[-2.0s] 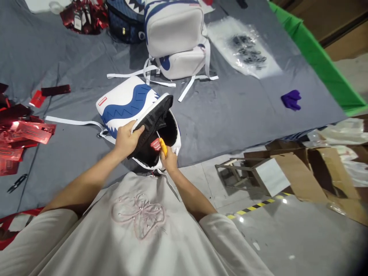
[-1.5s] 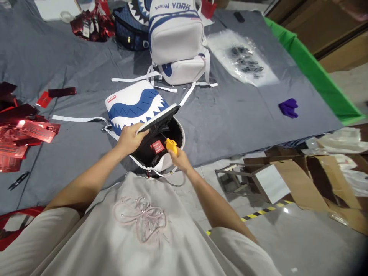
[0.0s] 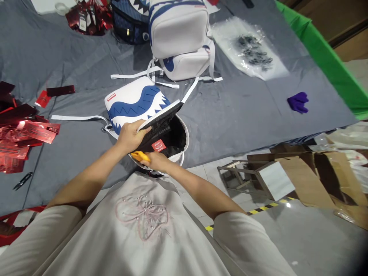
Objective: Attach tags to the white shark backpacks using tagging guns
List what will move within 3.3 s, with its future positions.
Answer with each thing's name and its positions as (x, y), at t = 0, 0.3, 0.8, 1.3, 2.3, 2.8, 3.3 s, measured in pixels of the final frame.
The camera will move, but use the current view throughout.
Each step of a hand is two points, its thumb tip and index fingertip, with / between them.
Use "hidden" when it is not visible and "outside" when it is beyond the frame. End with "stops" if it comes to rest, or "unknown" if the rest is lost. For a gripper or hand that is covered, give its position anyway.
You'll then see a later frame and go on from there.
white shark backpack: (145, 123) (142, 119) (143, 115) (134, 119) (137, 122) (142, 121) (145, 119)
yellow air gun: (140, 156) (145, 148) (155, 151) (165, 153) (188, 153) (162, 144) (172, 149)
left hand: (149, 128)/(149, 130) (142, 123)/(142, 125) (150, 129)/(152, 131) (134, 122)/(134, 127) (143, 128)/(144, 128) (139, 129)/(140, 129) (140, 127)/(141, 129)

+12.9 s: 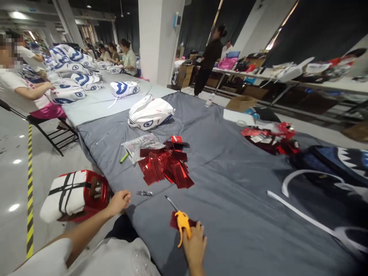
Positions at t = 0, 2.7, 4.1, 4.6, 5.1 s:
yellow air gun: (182, 223) (124, 202) (127, 206) stops
shiny red hang tag: (175, 221) (175, 221) (126, 191) (118, 191) (114, 193)
thin red tag string: hidden (99, 147) (93, 167) stops
left hand: (133, 194)/(131, 198) (94, 150)/(99, 151) (91, 163)/(94, 167) (90, 165)/(93, 168) (89, 164)/(91, 169)
right hand: (186, 231)/(188, 230) (132, 199)/(134, 202) (97, 181)/(96, 176) (93, 177)/(92, 173) (92, 180)/(92, 173)

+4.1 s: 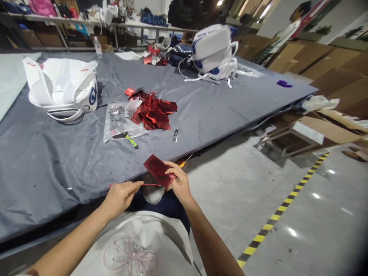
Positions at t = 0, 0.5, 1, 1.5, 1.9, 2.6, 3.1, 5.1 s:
shiny red hang tag: (159, 170) (154, 181) (154, 187) (152, 198) (151, 192) (149, 181) (159, 141) (167, 123)
thin red tag string: (144, 185) (141, 188) (142, 191) (153, 195) (157, 189) (163, 169) (162, 120) hidden
green and black pen: (132, 141) (132, 141) (132, 141) (132, 141) (132, 141) (132, 141) (132, 141) (119, 136)
left hand: (136, 188)/(144, 183) (135, 192)/(144, 187) (134, 194)/(145, 190) (145, 198)/(153, 199) (146, 193)/(152, 179) (140, 184)/(142, 170) (116, 170)/(112, 160) unknown
right hand: (171, 176)/(165, 175) (164, 183)/(157, 184) (165, 187)/(156, 186) (159, 193)/(154, 193) (154, 192)/(151, 174) (167, 166)/(161, 169) (162, 112)/(164, 118) (121, 139)/(120, 136)

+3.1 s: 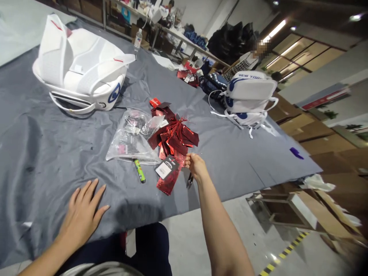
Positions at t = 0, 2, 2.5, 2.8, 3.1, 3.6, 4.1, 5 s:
shiny red hang tag: (168, 176) (186, 158) stops
white shark backpack: (83, 69) hidden outside outside outside outside outside outside
green and black pen: (140, 170) (127, 162) (114, 219) outside (77, 254) outside outside (87, 208)
right hand: (189, 148)/(188, 155) (128, 165)/(128, 159) (111, 210)/(117, 194) outside (78, 245)/(66, 238) (83, 258)/(65, 262) (88, 265)/outside (67, 193)/(82, 189)

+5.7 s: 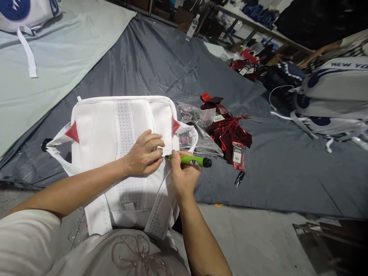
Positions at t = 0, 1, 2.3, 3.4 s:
green and black pen: (191, 160) (190, 153) (185, 149) (181, 144)
right hand: (175, 151)/(173, 155) (171, 148)/(170, 156) (168, 145)/(169, 154) (165, 143)/(168, 155)

